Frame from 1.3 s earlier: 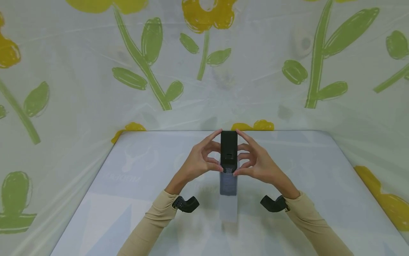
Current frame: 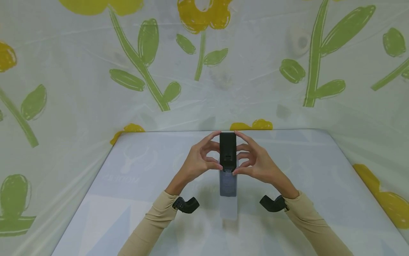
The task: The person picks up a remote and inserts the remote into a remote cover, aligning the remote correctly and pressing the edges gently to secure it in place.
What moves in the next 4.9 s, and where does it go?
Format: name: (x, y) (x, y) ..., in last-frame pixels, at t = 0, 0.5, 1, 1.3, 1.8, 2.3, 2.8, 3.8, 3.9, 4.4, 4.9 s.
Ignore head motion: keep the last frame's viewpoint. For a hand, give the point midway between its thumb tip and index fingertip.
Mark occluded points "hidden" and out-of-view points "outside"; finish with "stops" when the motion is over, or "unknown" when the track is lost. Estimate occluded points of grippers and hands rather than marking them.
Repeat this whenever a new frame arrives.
left hand: (220, 150) (220, 149) (220, 150) (218, 150) (218, 150) (218, 149) (223, 160) (225, 157) (224, 156) (221, 146) (224, 147)
right hand: (233, 154) (233, 153) (233, 153) (232, 154) (231, 153) (231, 152) (238, 143) (234, 148) (233, 152) (234, 169) (234, 167)

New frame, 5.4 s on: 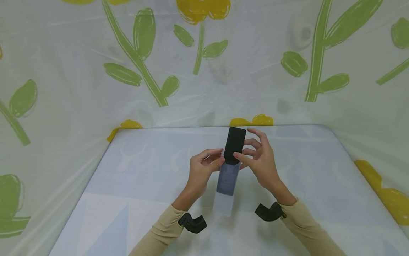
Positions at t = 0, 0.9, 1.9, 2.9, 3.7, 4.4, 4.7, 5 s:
black remote control: (231, 161) (232, 164) (226, 171) (236, 174) (236, 171) (234, 170) stops
translucent silicone remote cover: (227, 183) (229, 186) (223, 191) (236, 197) (233, 190) (232, 189) (230, 185) (233, 185)
left hand: (223, 155) (225, 155) (227, 146) (227, 167) (229, 160) (230, 153) stops
right hand: (239, 143) (235, 144) (237, 168) (239, 147) (243, 149) (243, 165) (239, 162) (239, 156)

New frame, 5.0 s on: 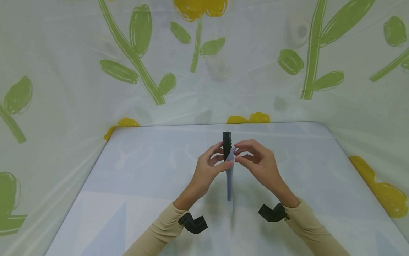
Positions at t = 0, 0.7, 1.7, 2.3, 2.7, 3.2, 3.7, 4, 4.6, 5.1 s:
black remote control: (229, 165) (231, 171) (235, 173) (234, 179) (232, 182) (234, 181) (233, 176) (239, 175) stops
translucent silicone remote cover: (230, 182) (229, 187) (234, 190) (236, 196) (233, 198) (236, 197) (233, 193) (239, 191) (235, 190) (237, 188)
left hand: (227, 152) (223, 159) (226, 157) (224, 148) (225, 152) (224, 151) (226, 163) (229, 162) (229, 158) (225, 146)
right hand: (236, 153) (239, 147) (240, 144) (240, 162) (239, 164) (237, 153) (237, 147) (238, 147) (242, 147) (242, 158)

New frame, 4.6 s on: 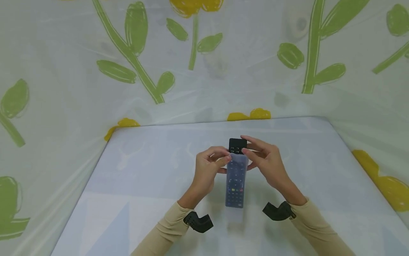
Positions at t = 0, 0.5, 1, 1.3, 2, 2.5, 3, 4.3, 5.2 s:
black remote control: (236, 173) (236, 172) (232, 177) (234, 178) (234, 179) (235, 181) (228, 176) (233, 171) (232, 180)
translucent silicone remote cover: (235, 188) (238, 187) (233, 193) (236, 193) (233, 194) (236, 195) (226, 188) (231, 185) (231, 192)
left hand: (229, 156) (225, 144) (227, 145) (227, 146) (227, 162) (227, 160) (223, 156) (225, 158) (226, 166)
right hand: (242, 145) (242, 156) (240, 163) (241, 160) (242, 146) (239, 149) (236, 148) (239, 146) (230, 154)

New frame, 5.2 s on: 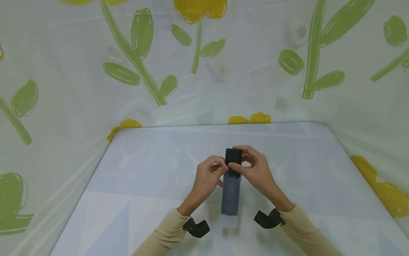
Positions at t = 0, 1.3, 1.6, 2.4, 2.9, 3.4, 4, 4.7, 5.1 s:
black remote control: (232, 181) (229, 177) (228, 175) (230, 179) (228, 173) (226, 177) (226, 173) (227, 179) (225, 180)
translucent silicone remote cover: (231, 193) (226, 189) (226, 187) (229, 191) (226, 186) (224, 189) (223, 185) (226, 191) (224, 191)
left hand: (226, 168) (229, 155) (223, 164) (224, 163) (222, 156) (229, 151) (226, 150) (220, 166) (219, 167)
right hand: (231, 156) (239, 171) (237, 163) (233, 156) (237, 161) (237, 169) (237, 164) (237, 158) (235, 160)

